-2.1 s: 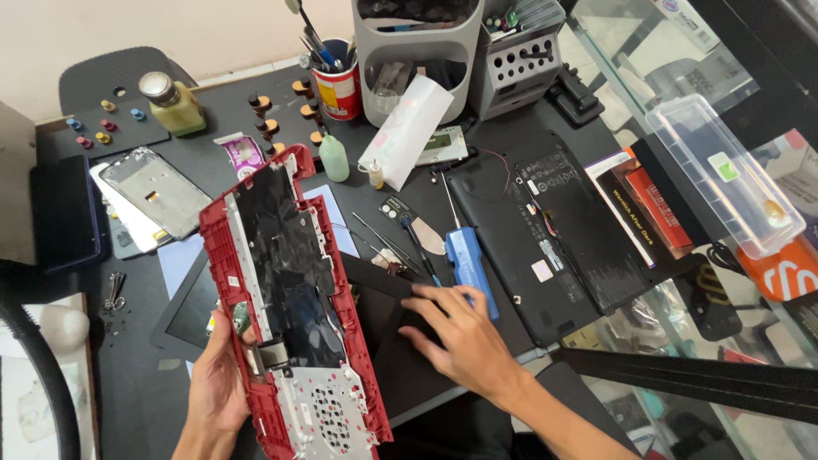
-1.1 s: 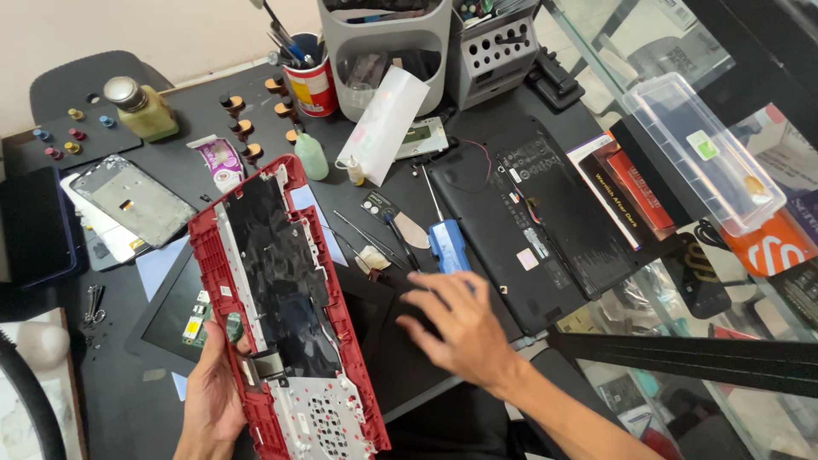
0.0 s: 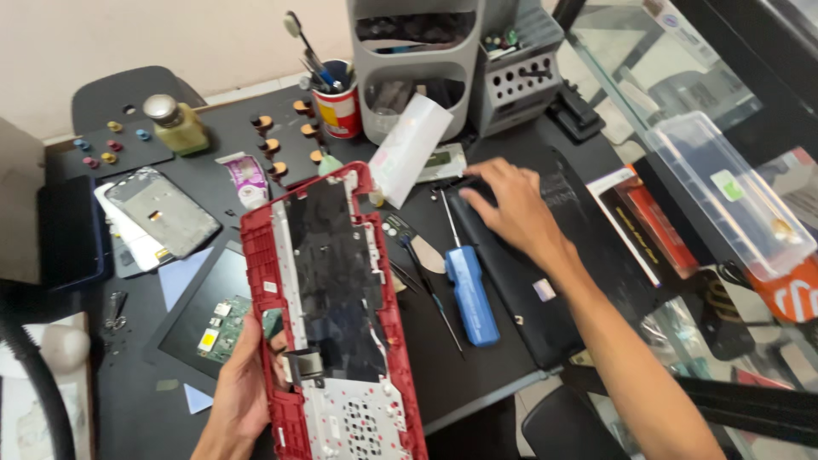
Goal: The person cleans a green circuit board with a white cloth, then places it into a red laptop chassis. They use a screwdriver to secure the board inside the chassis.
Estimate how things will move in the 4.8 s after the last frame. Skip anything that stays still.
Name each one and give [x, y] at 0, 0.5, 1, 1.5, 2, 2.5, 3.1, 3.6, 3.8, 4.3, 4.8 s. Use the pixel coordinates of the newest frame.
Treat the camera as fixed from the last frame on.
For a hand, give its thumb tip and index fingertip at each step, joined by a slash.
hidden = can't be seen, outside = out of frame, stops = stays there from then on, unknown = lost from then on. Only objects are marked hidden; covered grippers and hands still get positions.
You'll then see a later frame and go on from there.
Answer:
touchpad with green circuit board: [441, 162] [450, 158] [475, 158] [427, 238] [266, 360] [265, 362] [264, 353] [261, 354] [261, 357] [265, 357] [267, 362]
left hand: [245, 322]/[274, 301] [230, 327]/[261, 304] [221, 335]/[267, 318] [207, 333]/[262, 322] [195, 338]/[233, 312] [195, 344]/[238, 321] [182, 340]/[251, 303] [190, 335]/[242, 307] stops
right hand: [464, 197]/[469, 175] [441, 180]/[449, 131] [488, 152]/[491, 145] [457, 242]/[455, 220] [395, 330]/[385, 294] [407, 336]/[397, 303] [377, 316]/[366, 288] [378, 321]/[366, 298] [385, 326]/[372, 302] [399, 336]/[384, 314] [396, 328]/[379, 311]

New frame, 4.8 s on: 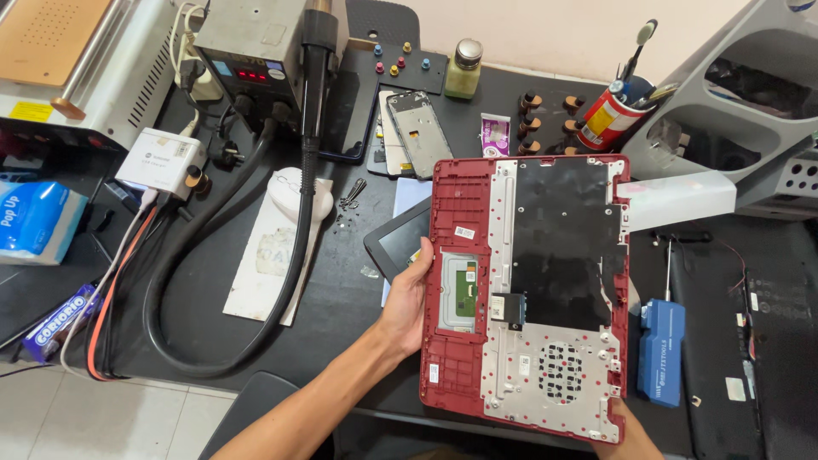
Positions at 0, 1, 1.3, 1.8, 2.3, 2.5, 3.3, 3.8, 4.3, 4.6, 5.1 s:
red laptop chassis: [527, 294] [519, 286] [491, 268] [450, 310] [436, 348] [429, 341] [424, 325] stops
touchpad with green circuit board: [459, 293] [460, 291] [434, 279] [395, 309] [389, 349] [382, 346] [376, 341] stops
thin black and blue screwdriver: [642, 333] [642, 333] [642, 333] [623, 287] [549, 126] [383, 122] [333, 163] [335, 175] [327, 183] [280, 110] [277, 141]
left hand: [424, 238]/[472, 237] [450, 251]/[474, 263] [424, 240]/[447, 254] [394, 276]/[407, 280] [395, 316]/[409, 313] [390, 309]/[406, 307] [383, 302]/[401, 303] stops
right hand: [582, 330]/[563, 306] [553, 286]/[531, 273] [595, 277]/[595, 268] [614, 292]/[629, 268] [576, 155]/[587, 131] [458, 142]/[463, 118] [361, 198]/[338, 185] [368, 194]/[334, 186] [358, 200]/[319, 194] [342, 145]/[326, 130] [341, 163]/[337, 146]

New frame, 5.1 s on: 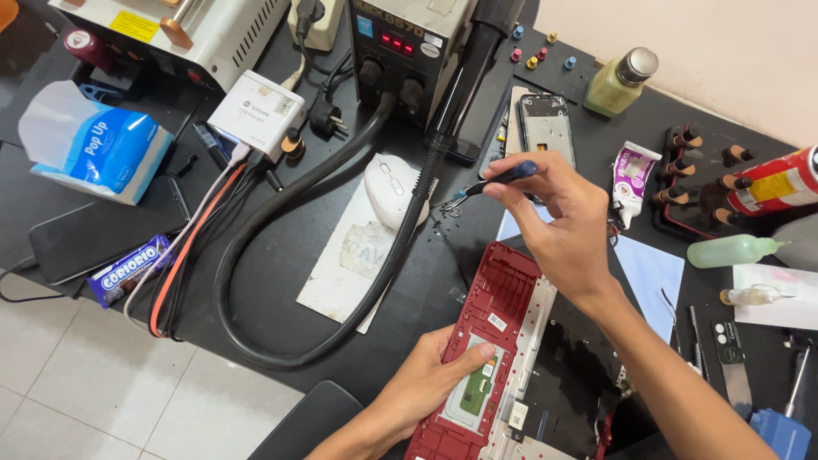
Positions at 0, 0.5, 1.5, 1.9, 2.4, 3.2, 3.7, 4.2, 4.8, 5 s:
red laptop chassis: [530, 386] [526, 385] [534, 390] [533, 388] [534, 386] [541, 393] [539, 389] [538, 386] [544, 386] [547, 386]
touchpad with green circuit board: [473, 385] [478, 382] [486, 379] [485, 378] [484, 376] [491, 377] [488, 375] [487, 371] [494, 370] [495, 371]
thin black and blue screwdriver: [486, 185] [630, 229] [669, 360] [668, 372] [668, 382] [647, 441] [621, 431] [624, 446] [650, 450] [655, 459]
left hand: [491, 347]/[504, 344] [496, 353]/[470, 276] [506, 359]/[509, 347] [503, 352]/[510, 348] [503, 356]/[506, 349] [504, 351]/[511, 304] [499, 354]/[509, 304] [490, 350]/[507, 304] stops
right hand: [494, 190]/[496, 169] [651, 224]/[668, 212] [701, 360]/[708, 341] [695, 371]/[705, 354] [689, 381]/[704, 365] [652, 431]/[746, 452] [621, 431]/[697, 444] [602, 442]/[694, 449] [627, 452]/[701, 455] outside

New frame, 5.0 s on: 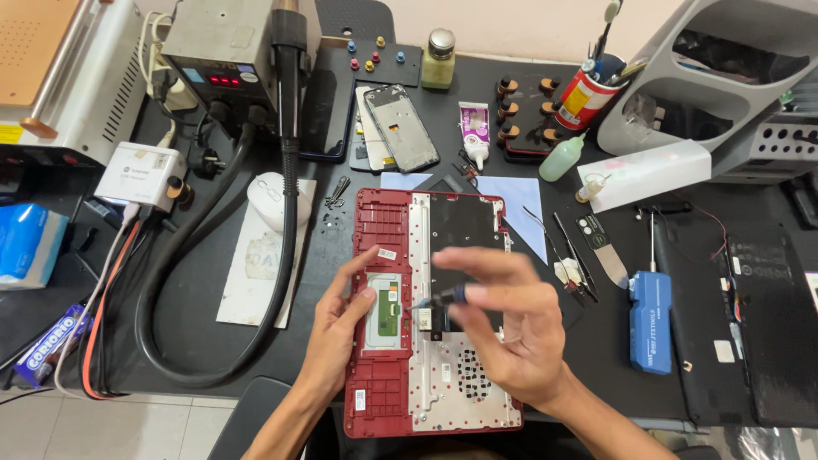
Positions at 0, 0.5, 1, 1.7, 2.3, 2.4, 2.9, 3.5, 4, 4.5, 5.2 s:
red laptop chassis: [431, 309] [429, 310] [441, 312] [428, 303] [374, 311] [365, 313] [361, 321] [392, 310] [414, 301] [415, 294] [429, 292]
touchpad with green circuit board: [385, 312] [382, 312] [392, 309] [372, 311] [325, 348] [320, 355] [313, 364] [345, 345] [375, 325] [379, 322] [397, 320]
thin black and blue screwdriver: [440, 299] [438, 307] [456, 297] [719, 264] [741, 349] stops
green motherboard: [503, 275] [503, 275] [503, 275] [503, 275] [503, 275] [503, 275] [470, 271] [684, 238] [715, 261] [717, 269] [717, 269]
black Acer laptop screen: [454, 187] [454, 187] [454, 187] [454, 187] [454, 187] [454, 187] [454, 187] [454, 187] [454, 187] [454, 187] [515, 256]
left hand: [374, 292]/[378, 250] [372, 294]/[370, 249] [384, 291]/[374, 241] [363, 289]/[366, 259] [298, 328]/[304, 275] [290, 339]/[294, 280] [279, 350]/[283, 282] [316, 330]/[312, 269] [353, 311]/[350, 258] [355, 309]/[344, 255] [374, 309]/[363, 256]
right hand: [449, 325]/[484, 295] [443, 331]/[477, 302] [462, 313]/[475, 289] [710, 260]/[724, 253] [520, 310]/[540, 257] [491, 329]/[516, 249] [475, 322]/[494, 250] [669, 281]/[732, 257] [692, 293]/[759, 265] [502, 192]/[498, 183] [473, 180]/[482, 168]

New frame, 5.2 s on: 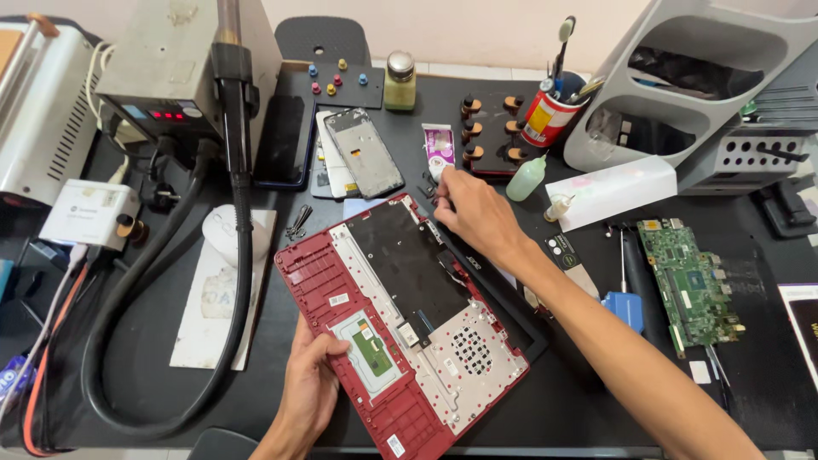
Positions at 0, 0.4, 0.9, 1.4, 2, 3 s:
red laptop chassis: [399, 322] [406, 312] [426, 302] [440, 295] [437, 304] [442, 310]
touchpad with green circuit board: [367, 353] [375, 332] [407, 329] [423, 319] [411, 337] [409, 338]
black Acer laptop screen: [486, 281] [492, 282] [490, 263] [498, 255] [501, 254] hidden
left hand: [341, 343]/[331, 287] [347, 319]/[345, 279] [379, 314]/[380, 282] [397, 300]/[399, 273] [387, 349]/[386, 342] [404, 231]/[394, 213]
right hand: [439, 205]/[448, 192] [450, 196]/[444, 189] [454, 199]/[447, 189] [457, 199]/[444, 186] [450, 199]/[444, 186] [537, 401]/[529, 359]

